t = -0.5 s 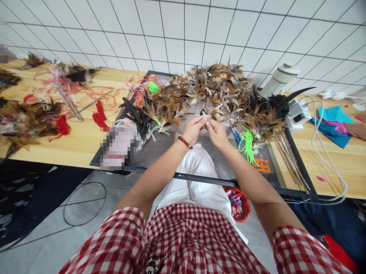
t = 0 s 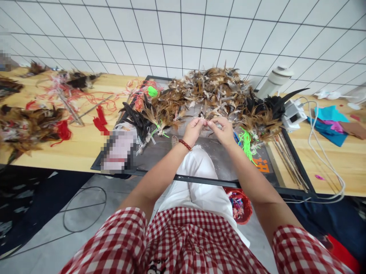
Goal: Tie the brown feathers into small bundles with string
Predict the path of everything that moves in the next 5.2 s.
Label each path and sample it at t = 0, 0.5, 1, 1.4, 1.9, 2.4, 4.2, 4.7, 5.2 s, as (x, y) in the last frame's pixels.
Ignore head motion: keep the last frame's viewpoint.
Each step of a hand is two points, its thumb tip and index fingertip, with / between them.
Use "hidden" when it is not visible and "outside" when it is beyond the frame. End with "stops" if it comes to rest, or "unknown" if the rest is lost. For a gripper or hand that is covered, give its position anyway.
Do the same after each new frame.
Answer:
small brown feather bundle: (205, 124) (206, 128) (206, 129) (206, 127) (205, 128) (193, 119) (189, 112) (196, 118) (196, 118)
left hand: (206, 118)/(205, 125) (214, 123)/(208, 131) (210, 123)/(208, 130) (210, 123)/(208, 130) (210, 123)/(208, 130) (195, 111)/(194, 120) (193, 108)/(192, 113) (198, 113)/(198, 117) (199, 114)/(196, 121)
right hand: (207, 122)/(207, 125) (208, 125)/(207, 123) (207, 122)/(209, 126) (207, 122)/(208, 125) (207, 122)/(208, 125) (216, 117)/(216, 121) (193, 116)/(198, 121) (194, 119)/(199, 124) (200, 112)/(201, 113)

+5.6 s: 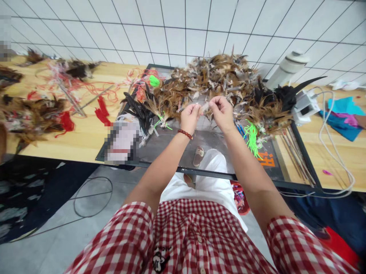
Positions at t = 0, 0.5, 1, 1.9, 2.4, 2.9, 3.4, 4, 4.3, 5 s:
right hand: (207, 102)/(208, 106) (202, 106)/(204, 109) (200, 106)/(206, 107) (201, 109)/(205, 102) (205, 105)/(206, 109) (206, 105)/(205, 107) (208, 102)/(207, 107) (207, 104)/(203, 105) (207, 109)/(205, 108) (204, 104)/(206, 110)

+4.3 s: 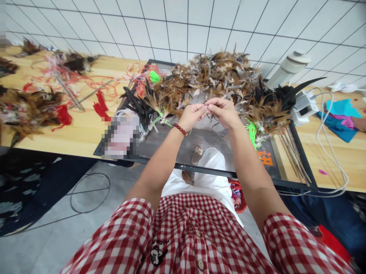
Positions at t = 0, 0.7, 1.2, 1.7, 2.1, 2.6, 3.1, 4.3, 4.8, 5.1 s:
small brown feather bundle: (206, 110) (205, 110) (202, 112) (191, 107) (198, 108) (199, 109) (200, 110) (205, 113) (194, 107) (195, 107)
left hand: (214, 103)/(207, 114) (212, 105)/(205, 112) (209, 102)/(203, 110) (193, 94)/(193, 102) (199, 98)/(198, 104) (201, 104)/(201, 107) (201, 106)/(203, 109) (212, 106)/(205, 114) (200, 101)/(199, 106) (199, 98)/(197, 104)
right hand: (207, 106)/(205, 105) (205, 101)/(206, 107) (206, 103)/(201, 103) (204, 114)/(204, 113) (203, 107)/(202, 111) (199, 114)/(199, 115) (201, 117)/(199, 116) (205, 106)/(204, 106) (203, 117)/(200, 116) (200, 119)/(199, 121)

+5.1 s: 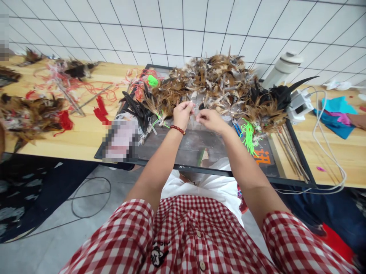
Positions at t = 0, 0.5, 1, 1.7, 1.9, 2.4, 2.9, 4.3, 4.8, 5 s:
small brown feather bundle: (192, 109) (200, 115) (195, 116) (188, 107) (189, 109) (195, 115) (199, 113) (193, 111) (195, 114) (200, 114)
left hand: (196, 100)/(195, 106) (206, 106)/(203, 110) (200, 105)/(198, 107) (188, 95)/(188, 102) (192, 99)/(191, 105) (199, 100)/(196, 108) (203, 102)/(200, 110) (195, 104)/(194, 107) (200, 104)/(198, 109) (206, 105)/(201, 111)
right hand: (198, 121)/(197, 122) (200, 106)/(201, 107) (199, 113)/(200, 113) (197, 118)/(196, 116) (200, 112)/(199, 114) (199, 105)/(199, 106) (200, 105)/(202, 107) (207, 116)/(203, 117) (203, 106)/(201, 108) (202, 104)/(201, 108)

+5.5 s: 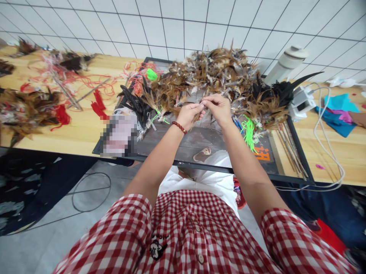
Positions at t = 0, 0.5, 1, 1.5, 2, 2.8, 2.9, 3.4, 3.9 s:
left hand: (208, 103)/(204, 108) (206, 99)/(202, 107) (210, 103)/(204, 110) (201, 100)/(199, 105) (200, 97)/(199, 102) (208, 103)/(202, 112) (208, 104)/(204, 110) (207, 105)/(203, 111) (199, 101)/(199, 104)
right hand: (201, 100)/(201, 101) (203, 101)/(196, 98) (204, 101)/(200, 104) (207, 109)/(205, 109) (197, 101)/(203, 101) (199, 101)/(202, 105) (203, 99)/(206, 104) (205, 100)/(205, 103) (210, 108)/(210, 109)

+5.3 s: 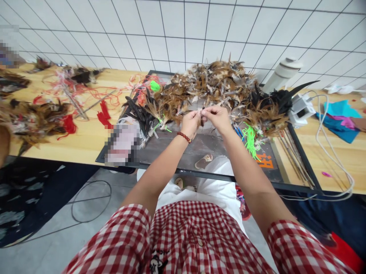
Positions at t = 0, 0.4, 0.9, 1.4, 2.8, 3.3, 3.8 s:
blue thread snips: (238, 132) (238, 132) (238, 132) hidden (217, 127) (208, 120) (209, 119)
right hand: (200, 112)/(201, 114) (210, 103)/(212, 105) (206, 111)/(206, 114) (210, 109)/(210, 112) (218, 119)/(220, 121) (206, 121)/(204, 121) (211, 120)/(206, 117)

